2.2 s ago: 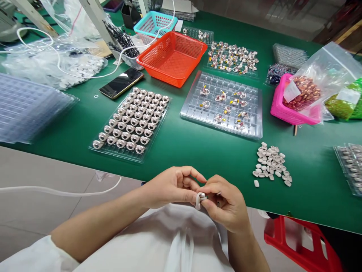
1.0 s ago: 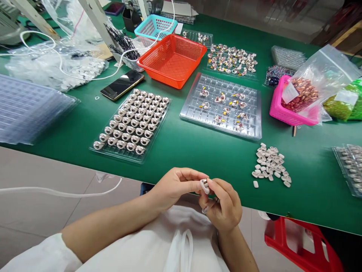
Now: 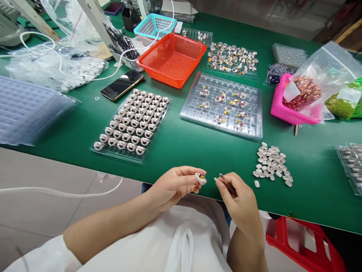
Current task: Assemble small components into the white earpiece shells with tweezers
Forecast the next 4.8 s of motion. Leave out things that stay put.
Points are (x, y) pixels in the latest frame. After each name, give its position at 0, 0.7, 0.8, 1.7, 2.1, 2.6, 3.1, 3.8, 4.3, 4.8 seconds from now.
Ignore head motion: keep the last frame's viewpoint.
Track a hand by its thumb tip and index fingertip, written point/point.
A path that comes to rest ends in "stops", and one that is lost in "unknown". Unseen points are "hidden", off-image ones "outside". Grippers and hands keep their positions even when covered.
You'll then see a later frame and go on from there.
white earpiece shell: (201, 179) (205, 190) (205, 189) (211, 185) (207, 185) (207, 187) (198, 179) (199, 173) stops
metal tweezers: (227, 185) (224, 185) (225, 186) (227, 186) (223, 190) (221, 184) (241, 186) (242, 208) (235, 206) (221, 220)
small white cap: (216, 180) (232, 171) stops
left hand: (204, 179)/(205, 175) (207, 188)/(204, 185) (207, 188)/(204, 186) (210, 189)/(213, 182) (208, 187)/(212, 183) (204, 188)/(209, 183) (201, 180)/(201, 182) (204, 173)/(202, 173) stops
right hand: (219, 182)/(219, 188) (211, 188)/(208, 182) (210, 189)/(207, 183) (213, 186)/(212, 182) (211, 189)/(210, 185) (207, 185)/(209, 186) (230, 182)/(218, 181) (224, 200)/(229, 194) (216, 196)/(220, 191) (214, 208)/(204, 197)

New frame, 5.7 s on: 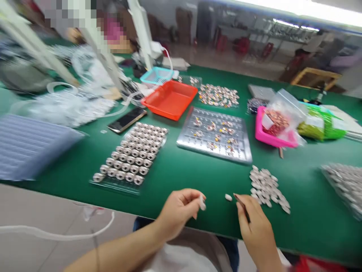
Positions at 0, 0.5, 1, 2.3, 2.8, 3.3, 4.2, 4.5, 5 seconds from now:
white earpiece shell: (202, 202) (199, 199) (197, 196) (198, 211) (198, 206) (197, 204) (199, 212) stops
metal tweezers: (243, 208) (230, 209) (215, 211) (216, 216) (230, 224) (227, 217) (227, 220) (227, 222) (223, 213)
small white cap: (228, 197) (216, 201) (203, 205) (204, 208) (206, 211) (202, 210) (202, 210) (203, 210) hidden

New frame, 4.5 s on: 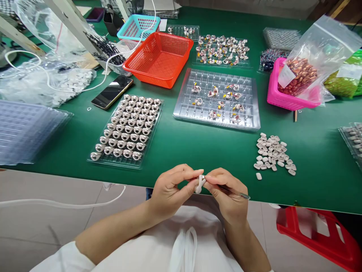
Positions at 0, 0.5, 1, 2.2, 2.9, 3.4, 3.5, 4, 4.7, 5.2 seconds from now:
white earpiece shell: (200, 184) (201, 184) (203, 183) (198, 193) (216, 192) (211, 189) (205, 186) (150, 172) (101, 159) (102, 157)
metal tweezers: (231, 191) (226, 182) (226, 182) (215, 195) (235, 191) (241, 203) (230, 200) (175, 196) (186, 200) (255, 168)
left hand: (198, 181)/(208, 173) (198, 182)/(210, 173) (194, 183)/(211, 173) (202, 189)/(200, 176) (215, 203)/(220, 176) (210, 203)/(214, 174) (208, 209)/(209, 178) (142, 175)/(151, 173) (92, 163)/(105, 162) (154, 160)/(162, 152)
right hand: (204, 184)/(207, 182) (203, 184)/(203, 177) (205, 183)/(203, 177) (201, 191)/(191, 183) (215, 191)/(206, 189) (208, 188)/(206, 181) (208, 185)/(205, 182) (176, 184)/(163, 172) (187, 187)/(176, 183) (244, 163)/(236, 157)

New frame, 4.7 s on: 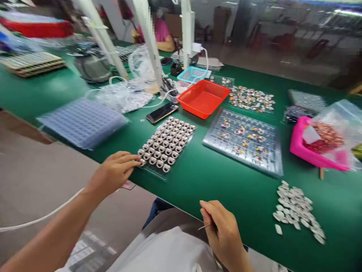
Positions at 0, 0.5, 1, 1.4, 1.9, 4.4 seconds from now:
metal tweezers: (206, 226) (276, 215) (285, 229) (315, 189) (295, 164) hidden
stacked clear trays with a few earpieces: (244, 141) (244, 141) (244, 141) (244, 141) (244, 141) (257, 133)
left hand: (136, 163)/(143, 165) (185, 176)/(193, 172) (211, 188)/(218, 189) (215, 182)/(216, 168) (217, 182)/(218, 167) (226, 135)/(225, 129)
right hand: (207, 213)/(200, 205) (268, 207)/(260, 198) (276, 218)/(268, 211) (324, 199)/(312, 190) (294, 172)/(297, 169) (266, 119)/(268, 115)

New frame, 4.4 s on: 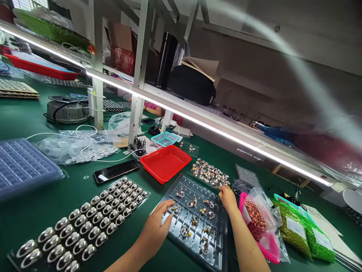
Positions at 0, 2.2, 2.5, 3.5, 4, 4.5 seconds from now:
clear tray full of wired earpieces: (210, 175) (201, 213) outside (182, 260) (190, 231) (188, 231)
stacked clear trays with a few earpieces: (193, 219) (203, 182) stops
left hand: (173, 214)/(175, 204) (166, 210)/(169, 196) outside/(125, 247) (142, 243)/(144, 234) (160, 213)/(157, 206) (156, 228)/(158, 214)
right hand: (218, 191)/(220, 187) (237, 228)/(237, 222) outside outside/(225, 268) (215, 250)/(220, 244) (221, 259)/(222, 245)

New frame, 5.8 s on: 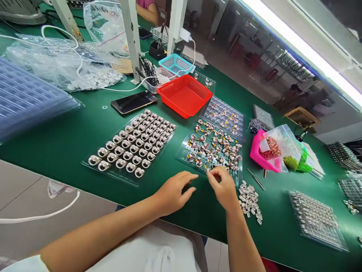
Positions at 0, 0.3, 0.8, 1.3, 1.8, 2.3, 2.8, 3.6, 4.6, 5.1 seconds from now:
silver wired earpiece: (209, 171) (216, 193) (212, 206) (207, 210) (204, 210) (203, 209) (205, 203) (205, 206) (204, 198) (206, 198)
left hand: (193, 188)/(200, 180) (211, 205)/(216, 195) (214, 214)/(211, 211) (209, 217)/(206, 213) (205, 215)/(206, 214) (203, 206)/(206, 201) (204, 205)/(204, 200) (204, 202)/(206, 201) (202, 196)/(205, 194) (206, 200)/(208, 195)
right hand: (210, 173)/(210, 179) (222, 195)/(215, 195) (219, 209)/(217, 206) (210, 215)/(209, 217) (205, 214)/(204, 215) (207, 218)/(204, 216) (208, 210)/(212, 210) (209, 205)/(205, 205) (205, 204)/(206, 200) (207, 203)/(208, 201)

